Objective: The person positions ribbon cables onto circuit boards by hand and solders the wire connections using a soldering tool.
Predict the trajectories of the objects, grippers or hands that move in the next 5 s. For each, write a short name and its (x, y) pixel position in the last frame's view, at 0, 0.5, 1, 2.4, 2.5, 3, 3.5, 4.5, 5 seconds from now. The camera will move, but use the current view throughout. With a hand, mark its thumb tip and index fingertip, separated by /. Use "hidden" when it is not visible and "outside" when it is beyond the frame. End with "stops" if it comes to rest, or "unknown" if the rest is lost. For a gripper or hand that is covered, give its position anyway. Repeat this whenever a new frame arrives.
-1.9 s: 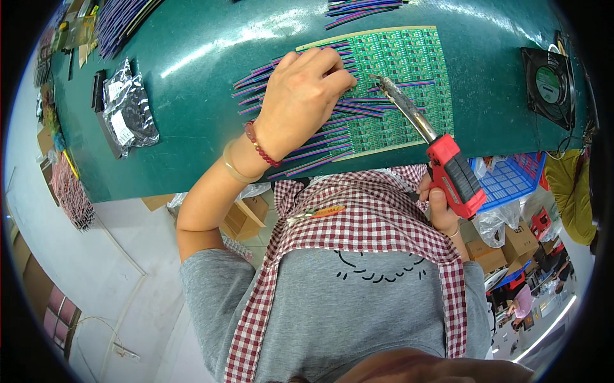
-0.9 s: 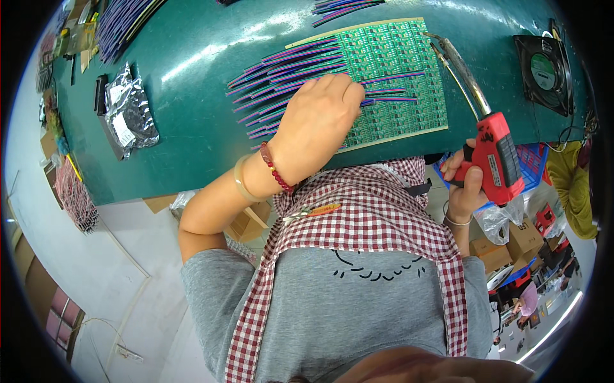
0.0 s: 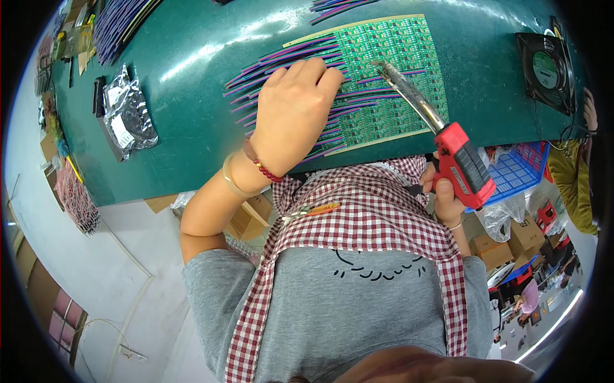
red soldering gun: (456, 150) (452, 151) (443, 153) (443, 157) (441, 157) (442, 160) (447, 163) (528, 147) (524, 143)
purple and blue ribbon cable: (395, 74) (395, 74) (395, 74) (395, 74) (395, 74) (395, 74) (395, 74) (413, 77) (335, 41)
right hand: (436, 184)/(435, 146) (429, 182)/(423, 171) (422, 182)/(418, 167) (421, 187)/(420, 176) (420, 187)/(419, 176) (419, 189)/(418, 180) (421, 191)/(421, 181) (508, 167)/(503, 136) (503, 165)/(498, 132)

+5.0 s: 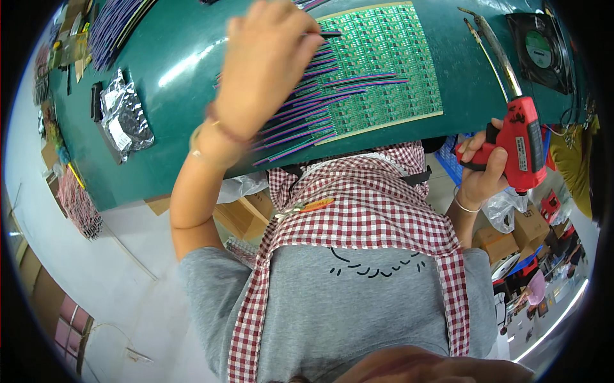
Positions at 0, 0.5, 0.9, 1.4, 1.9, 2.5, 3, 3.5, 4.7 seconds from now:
purple and blue ribbon cable: (321, 34) (298, 37) (298, 37) (298, 37) hidden hidden hidden hidden hidden
bunch of purple ribbon cables: (312, 3) (312, 3) (312, 3) (312, 3) outside (326, 49) (329, 50) (300, 54) (300, 54)
small bunch of ribbon cables: (365, 81) (365, 81) (365, 81) (365, 81) (365, 81) (365, 81) (365, 81) (382, 82) (334, 40)
left hand: (307, 30)/(303, 24) outside (205, 371)/(202, 369) (263, 155)/(255, 80) outside (319, 61)/(315, 52) (327, 64)/(322, 56) (369, 89)/(365, 79) (312, 56)/(306, 47)
right hand: (501, 150)/(495, 118) (505, 139)/(498, 109) (508, 140)/(501, 112) (507, 140)/(501, 111) (508, 141)/(503, 114) stops

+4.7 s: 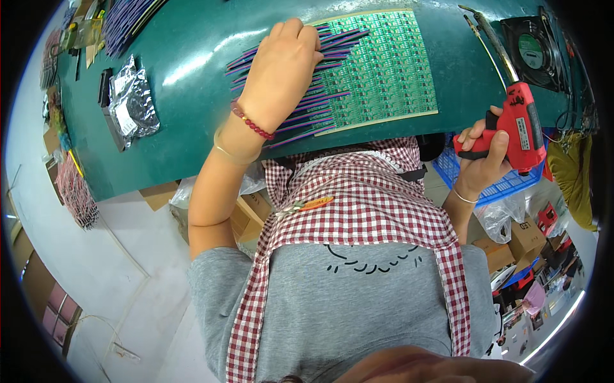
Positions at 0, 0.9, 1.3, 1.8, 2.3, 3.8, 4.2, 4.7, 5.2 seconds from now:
red soldering gun: hidden (479, 132) (439, 137) (435, 142) (442, 146) (435, 151) (438, 150) (445, 148) (455, 146)
purple and blue ribbon cable: hidden (346, 77) (325, 75) (327, 76) (326, 75) (325, 75) (324, 73) hidden hidden
left hand: (317, 54)/(312, 45) (334, 85)/(337, 79) (328, 84)/(334, 77) (327, 84)/(337, 75) (327, 83)/(338, 75) (329, 82)/(337, 76) (326, 83)/(336, 76) (329, 78)/(336, 70) (330, 66)/(328, 62)

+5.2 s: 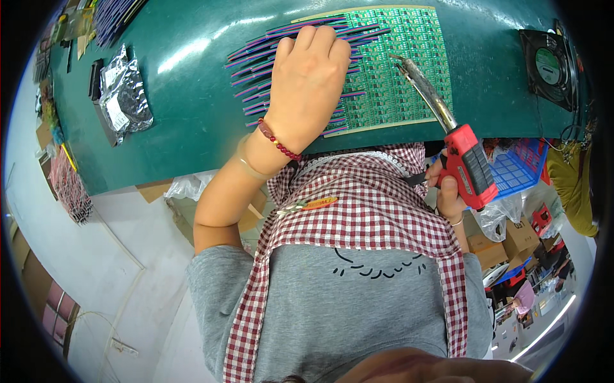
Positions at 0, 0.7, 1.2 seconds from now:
left hand: (342, 60)/(340, 56) (340, 86)/(347, 79) (335, 89)/(345, 77)
right hand: (440, 180)/(441, 145) (432, 182)/(426, 176) (435, 186)/(432, 157)

